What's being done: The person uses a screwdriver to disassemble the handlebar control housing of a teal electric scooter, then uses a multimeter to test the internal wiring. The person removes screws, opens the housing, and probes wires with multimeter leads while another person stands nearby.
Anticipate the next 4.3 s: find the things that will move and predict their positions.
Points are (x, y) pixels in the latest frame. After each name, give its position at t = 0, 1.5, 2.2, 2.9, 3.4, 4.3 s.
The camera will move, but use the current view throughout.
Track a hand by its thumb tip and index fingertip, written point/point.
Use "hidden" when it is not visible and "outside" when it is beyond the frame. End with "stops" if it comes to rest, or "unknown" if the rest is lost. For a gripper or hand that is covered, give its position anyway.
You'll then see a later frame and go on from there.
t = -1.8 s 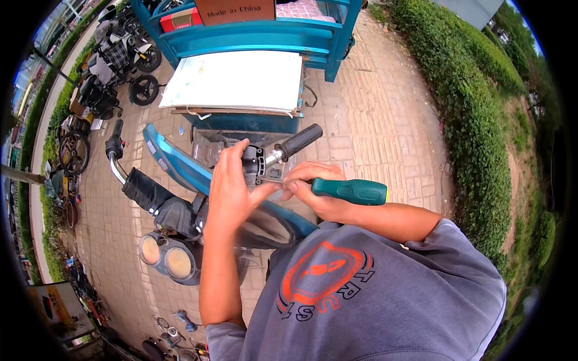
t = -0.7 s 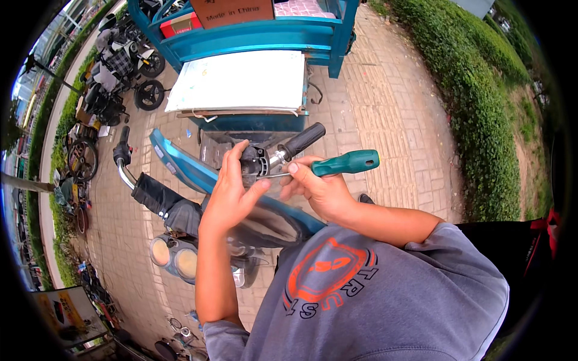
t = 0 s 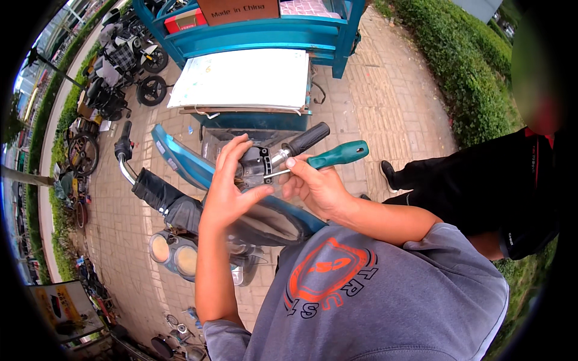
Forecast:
green-handled screwdriver: (323, 160) (247, 143) (239, 133) (242, 157) (242, 142) (237, 124)
black handlebar switch housing: (256, 165) (248, 177) (256, 167) (258, 171) (254, 168) (256, 165)
left hand: (271, 191)/(248, 142) (271, 184)/(258, 153) (273, 184)/(247, 142) (277, 183)/(244, 139) (271, 177)/(239, 159) (263, 184)/(239, 168)
right hand: (291, 159)/(285, 166) (246, 173)/(237, 154) (259, 159)/(264, 136) (266, 157)/(253, 141) (263, 152)/(260, 136) (247, 145)/(260, 146)

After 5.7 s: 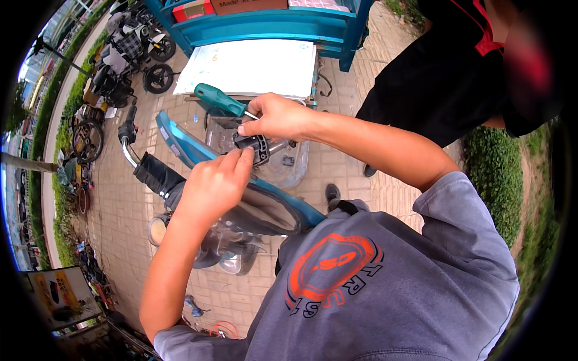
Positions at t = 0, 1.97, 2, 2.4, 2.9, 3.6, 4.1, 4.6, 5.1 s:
green-handled screwdriver: (233, 107) (277, 145) (290, 138) (289, 167) (271, 152) (244, 140) (258, 135) (260, 152) (273, 185)
black handlebar switch housing: (254, 149) (250, 194) (250, 194) (238, 190) (234, 185) stops
left hand: (238, 172)/(246, 150) (246, 202)/(228, 194) (246, 202)/(229, 193) (225, 195)/(215, 183) (222, 189)/(211, 178) (218, 187)/(209, 176) (220, 186)/(210, 177) stops
right hand: (239, 132)/(252, 130) (277, 178)/(269, 173) (283, 172)/(271, 167) (253, 189)/(251, 176) (240, 176)/(238, 165) (226, 172)/(224, 158) (239, 165)/(236, 157) (237, 176)/(233, 163) (247, 187)/(236, 177)

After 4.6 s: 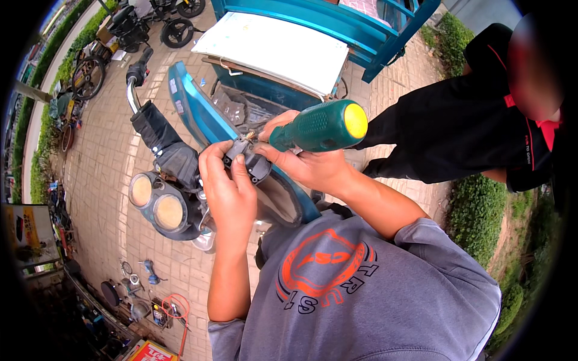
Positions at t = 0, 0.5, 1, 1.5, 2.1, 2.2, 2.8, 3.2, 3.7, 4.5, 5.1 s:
green-handled screwdriver: (298, 134) (304, 172) (287, 104) (280, 115) (281, 113) (274, 133) (273, 136) (275, 135) (276, 136) (300, 109) (290, 104)
black handlebar switch housing: (248, 161) (248, 159) (253, 160) (251, 160) (249, 161) (248, 161) (243, 171) (247, 168) (246, 170) (247, 148) (248, 154)
left hand: (235, 156)/(226, 144) (238, 158)/(229, 145) (240, 159)/(230, 144) (239, 158)/(230, 144) (236, 158)/(227, 145) (235, 158)/(227, 146) (237, 168)/(221, 162) (240, 170)/(224, 156) (238, 172)/(225, 156) (232, 144)/(223, 130) (233, 150)/(223, 136)
right hand: (263, 152)/(265, 136) (272, 167)/(267, 153) (255, 143)/(259, 126) (251, 143)/(243, 126) (279, 137)/(282, 144) (270, 155)/(276, 171) (260, 168)/(250, 168) (261, 166)/(250, 165) (259, 171)/(250, 166) (265, 132)/(261, 119) (256, 132)/(258, 124)

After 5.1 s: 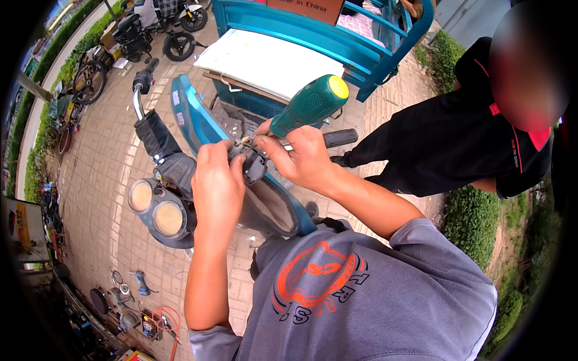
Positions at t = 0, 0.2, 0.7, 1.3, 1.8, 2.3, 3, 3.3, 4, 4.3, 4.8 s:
green-handled screwdriver: (292, 117) (283, 164) (304, 94) (302, 85) (298, 88) (300, 116) (298, 108) (303, 124) (326, 142) (326, 144) (331, 149)
black handlebar switch housing: (250, 162) (248, 162) (255, 158) (256, 158) (256, 162) (253, 169) (249, 179) (250, 189) (252, 182) stops
left hand: (237, 159)/(227, 145) (238, 165)/(231, 145) (241, 164)/(232, 148) (243, 163)/(234, 145) (245, 158)/(233, 148) (246, 159)/(233, 154) (246, 173)/(231, 163) (246, 184)/(234, 173) (251, 180)/(236, 176) (254, 184)/(239, 177) (258, 185)/(245, 179)
right hand: (260, 142)/(262, 134) (261, 160)/(259, 148) (270, 122)/(267, 118) (275, 109)/(271, 111) (274, 112)/(271, 117) (268, 143)/(267, 138) (274, 131)/(267, 135) (275, 150)/(268, 148) (284, 160)/(280, 153) (279, 168)/(275, 158) (276, 176)/(273, 167)

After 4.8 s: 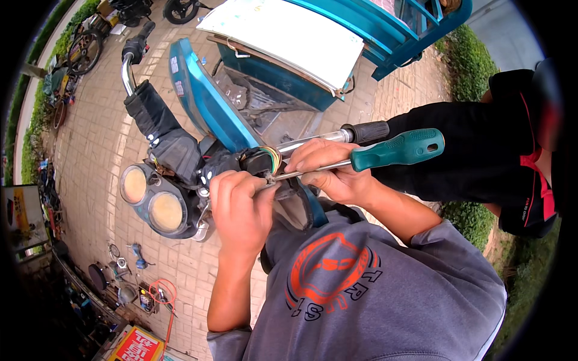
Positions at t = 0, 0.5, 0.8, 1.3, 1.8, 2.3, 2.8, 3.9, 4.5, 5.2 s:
green-handled screwdriver: (370, 157) (354, 137) (380, 110) (281, 108) (294, 100) (297, 94) (300, 94) (304, 98) (305, 98) (444, 84)
black handlebar switch housing: (267, 185) (274, 184) (273, 176) (294, 137) (290, 137) (289, 135) (294, 135) (300, 140) (304, 143) (308, 145)
left hand: (274, 184)/(260, 181) (272, 186)/(258, 182) (264, 176)/(248, 169) (276, 136)/(260, 123) (274, 152)/(266, 123) (280, 148)/(270, 122) (284, 139)/(272, 119) (299, 149)/(288, 125) (297, 140)/(290, 126) (296, 138)/(293, 130)
right hand: (300, 181)/(297, 170) (293, 169)/(290, 157) (333, 140)/(317, 143) (304, 161)/(300, 117) (305, 163)/(293, 123) (305, 155)/(296, 125) (314, 130)/(295, 116) (314, 160)/(296, 118) (319, 160)/(301, 125) (423, 104)/(391, 101)

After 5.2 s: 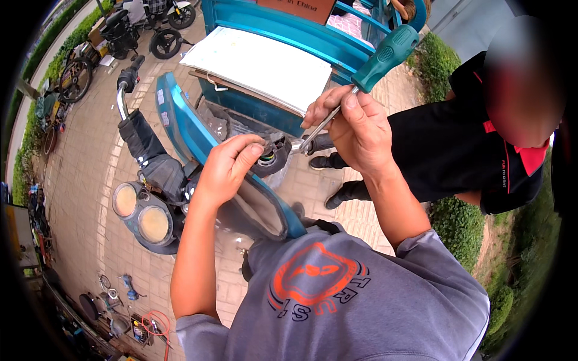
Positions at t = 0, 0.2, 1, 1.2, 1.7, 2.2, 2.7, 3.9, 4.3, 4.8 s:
green-handled screwdriver: (368, 76) (373, 119) (347, 155) (338, 173) (348, 183) (337, 197) (311, 216) (338, 110) (320, 68) (328, 85)
black handlebar switch housing: (272, 153) (274, 151) (277, 145) (275, 146) (279, 150) (273, 145) (271, 143) (286, 147) (277, 154) (284, 154)
left hand: (260, 146)/(260, 142) (262, 140)/(265, 144) (266, 137)/(265, 138) (265, 138)/(266, 139) (267, 142)/(267, 142) (257, 137)/(260, 127) (264, 146)/(265, 113) (279, 151)/(281, 116) (273, 159)/(280, 127) (276, 165)/(282, 134)
right hand: (352, 96)/(326, 100) (323, 144)/(316, 130) (295, 154)/(298, 140) (289, 160)/(292, 150) (291, 159)/(297, 149) (297, 171)/(307, 167) (284, 183)/(289, 177) (292, 123)/(306, 128) (292, 98)/(306, 116) (297, 117)/(310, 125)

